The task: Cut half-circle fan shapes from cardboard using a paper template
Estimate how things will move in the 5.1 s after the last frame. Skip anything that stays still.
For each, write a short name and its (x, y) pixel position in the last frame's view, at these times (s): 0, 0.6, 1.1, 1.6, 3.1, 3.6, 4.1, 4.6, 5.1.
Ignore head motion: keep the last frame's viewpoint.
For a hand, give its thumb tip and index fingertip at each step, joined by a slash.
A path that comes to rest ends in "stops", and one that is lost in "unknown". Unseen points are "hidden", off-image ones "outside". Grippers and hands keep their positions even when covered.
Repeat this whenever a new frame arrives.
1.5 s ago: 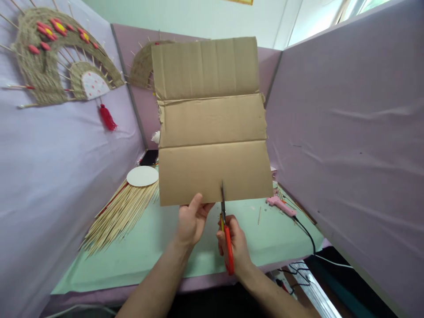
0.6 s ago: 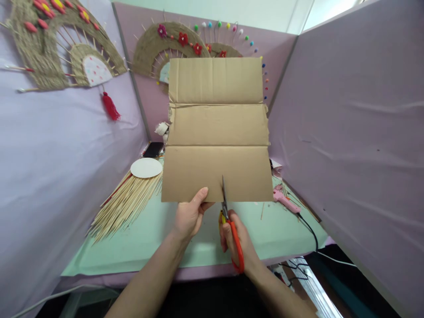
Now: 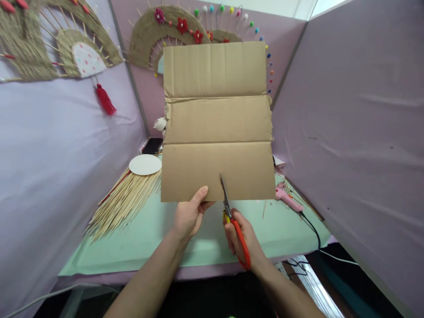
red and yellow handled scissors: (230, 217) (228, 219) (232, 221) (228, 221) (255, 221) (274, 222) (242, 215) (238, 208) (243, 211)
large creased cardboard sheet: (217, 121) (221, 126) (219, 124) (220, 126) (205, 137) (182, 109) (199, 126) (193, 139) (197, 138)
left hand: (206, 186)/(200, 174) (207, 193)/(200, 179) (207, 195)/(200, 182) (206, 197)/(199, 183) (163, 192)/(180, 188) (183, 160)/(183, 153) (228, 160)/(225, 160) (232, 170)/(232, 176) (231, 173)/(230, 180)
right hand: (222, 220)/(228, 226) (226, 221)/(224, 227) (222, 226)/(232, 233) (226, 223)/(225, 232) (254, 228)/(264, 236) (293, 225)/(273, 236) (247, 222)/(233, 221) (238, 210)/(231, 215) (239, 209)/(238, 221)

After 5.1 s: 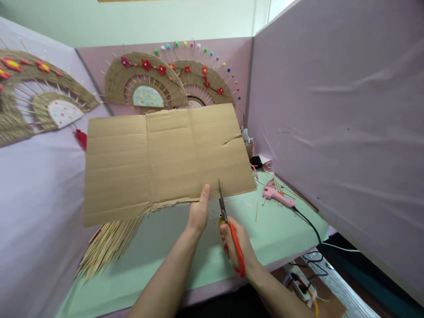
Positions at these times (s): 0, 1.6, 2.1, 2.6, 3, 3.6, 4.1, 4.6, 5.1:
red and yellow handled scissors: (226, 222) (226, 218) (228, 216) (228, 216) (226, 215) (226, 215) (271, 206) (264, 205) (261, 208)
large creased cardboard sheet: (170, 159) (174, 178) (176, 178) (177, 179) (176, 185) (171, 178) (165, 155) (186, 174) (200, 152)
left hand: (208, 185)/(211, 192) (214, 201)/(216, 207) unknown
right hand: (219, 221)/(224, 233) (220, 210)/(220, 227) (223, 208)/(222, 230) (220, 209)/(225, 232) (221, 209)/(222, 233) (228, 216)/(218, 233) (254, 208)/(251, 212) (243, 204)/(243, 193) (239, 202)/(244, 190)

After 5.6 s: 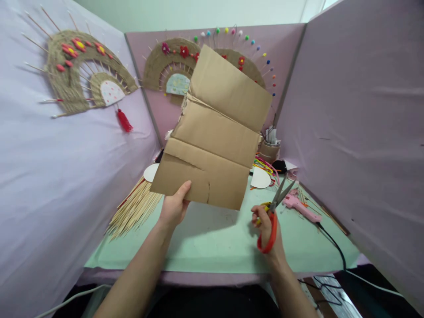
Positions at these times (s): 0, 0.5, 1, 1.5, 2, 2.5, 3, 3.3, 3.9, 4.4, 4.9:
red and yellow handled scissors: (272, 212) (226, 227) (223, 217) (220, 208) (219, 210) (221, 210) (230, 215) (236, 223) (249, 220) (244, 209) (237, 218)
large creased cardboard sheet: (215, 132) (215, 120) (221, 122) (219, 126) (223, 127) (218, 129) (202, 141) (194, 150) (218, 144) (223, 144) (208, 167)
small rounded cardboard piece: hidden hidden hidden (185, 178) (186, 179) (190, 183) (187, 182) (188, 183) (202, 179) (205, 179) (200, 192)
left hand: (190, 180)/(181, 169) (186, 176)/(178, 164) (191, 178)/(184, 168) (192, 180)/(187, 168) (190, 182)/(188, 169) (192, 181)/(194, 175) (192, 182)/(192, 171) (192, 186)/(190, 171) (208, 183)/(205, 166) (211, 183)/(209, 170) (205, 194)/(204, 182)
right hand: (259, 206)/(256, 210) (220, 226)/(220, 243) (215, 215)/(216, 229) (215, 204)/(215, 222) (213, 208)/(214, 226) (212, 210)/(221, 227) (228, 210)/(230, 230) (233, 224)/(238, 241) (243, 221)/(251, 238) (234, 209)/(245, 227) (227, 215)/(241, 232)

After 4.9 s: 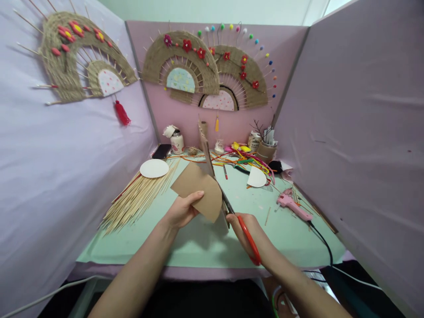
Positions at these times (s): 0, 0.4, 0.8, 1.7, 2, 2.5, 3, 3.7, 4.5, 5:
red and yellow handled scissors: (235, 216) (238, 222) (252, 222) (258, 222) (260, 224) (257, 227) (285, 210) (241, 210) (249, 217) (251, 220)
large creased cardboard sheet: (209, 163) (218, 205) stops
small rounded cardboard piece: (199, 189) (164, 201) (154, 214) (171, 216) (176, 220) (207, 205) (243, 207) (212, 177) (218, 183) (219, 185)
left hand: (203, 191)/(202, 179) (173, 203)/(171, 189) (161, 213)/(161, 204) (178, 215)/(174, 205) (183, 219)/(186, 214) (212, 209)/(214, 193) (248, 214)/(248, 208) (216, 181)/(218, 175) (224, 189)/(227, 186) (227, 191)/(229, 189)
right hand: (225, 212)/(238, 229) (232, 223)/(246, 240) (245, 223)/(254, 240) (252, 222)/(257, 241) (254, 221)/(258, 242) (244, 229)/(242, 223) (261, 211)/(267, 212) (238, 216)/(234, 215) (247, 226)/(238, 226) (249, 226)/(242, 235)

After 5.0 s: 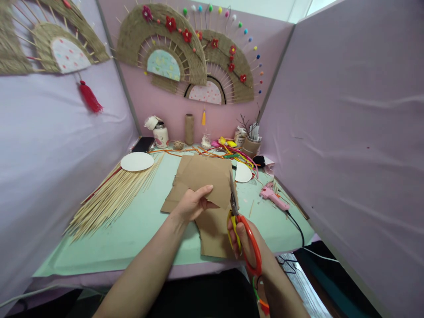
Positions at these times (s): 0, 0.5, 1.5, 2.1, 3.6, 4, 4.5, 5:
red and yellow handled scissors: (237, 215) (238, 217) (238, 219) (240, 224) (246, 224) (256, 222) (258, 221) (259, 225)
small rounded cardboard piece: (206, 181) (207, 182) (211, 189) (211, 189) (219, 191) (234, 194) (236, 198) (237, 200)
left hand: (214, 187)/(216, 185) (213, 188)/(216, 185) (222, 192)/(221, 189) (221, 192)/(221, 188) (227, 194)/(224, 186) (244, 192)/(240, 184) (248, 195)/(241, 187) (250, 197)/(244, 188)
right hand: (235, 221)/(228, 230) (234, 221)/(234, 233) (235, 224)/(232, 234) (233, 228)/(237, 241) (240, 226)/(246, 239) (254, 227)/(247, 235) (262, 235)/(248, 234) (258, 232)/(254, 242)

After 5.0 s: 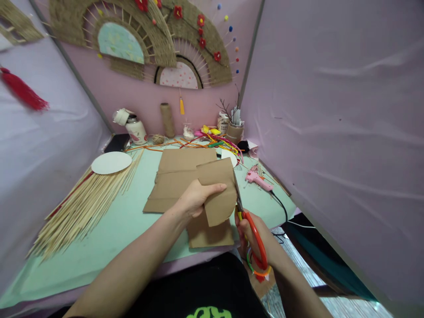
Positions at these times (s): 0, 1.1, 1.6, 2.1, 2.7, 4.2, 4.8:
small rounded cardboard piece: (217, 190) (218, 197) (218, 199) (215, 199) (216, 203) (214, 206) (215, 207)
left hand: (229, 186)/(225, 177) (230, 189)/(226, 185) (230, 192)/(227, 187) (228, 192)/(225, 187) (229, 193)/(226, 189) stops
right hand: (240, 219)/(238, 229) (247, 225)/(234, 228) (241, 224)/(241, 233) (236, 221)/(251, 233) (239, 226)/(234, 231) (239, 228)/(234, 231) (240, 231)/(242, 238)

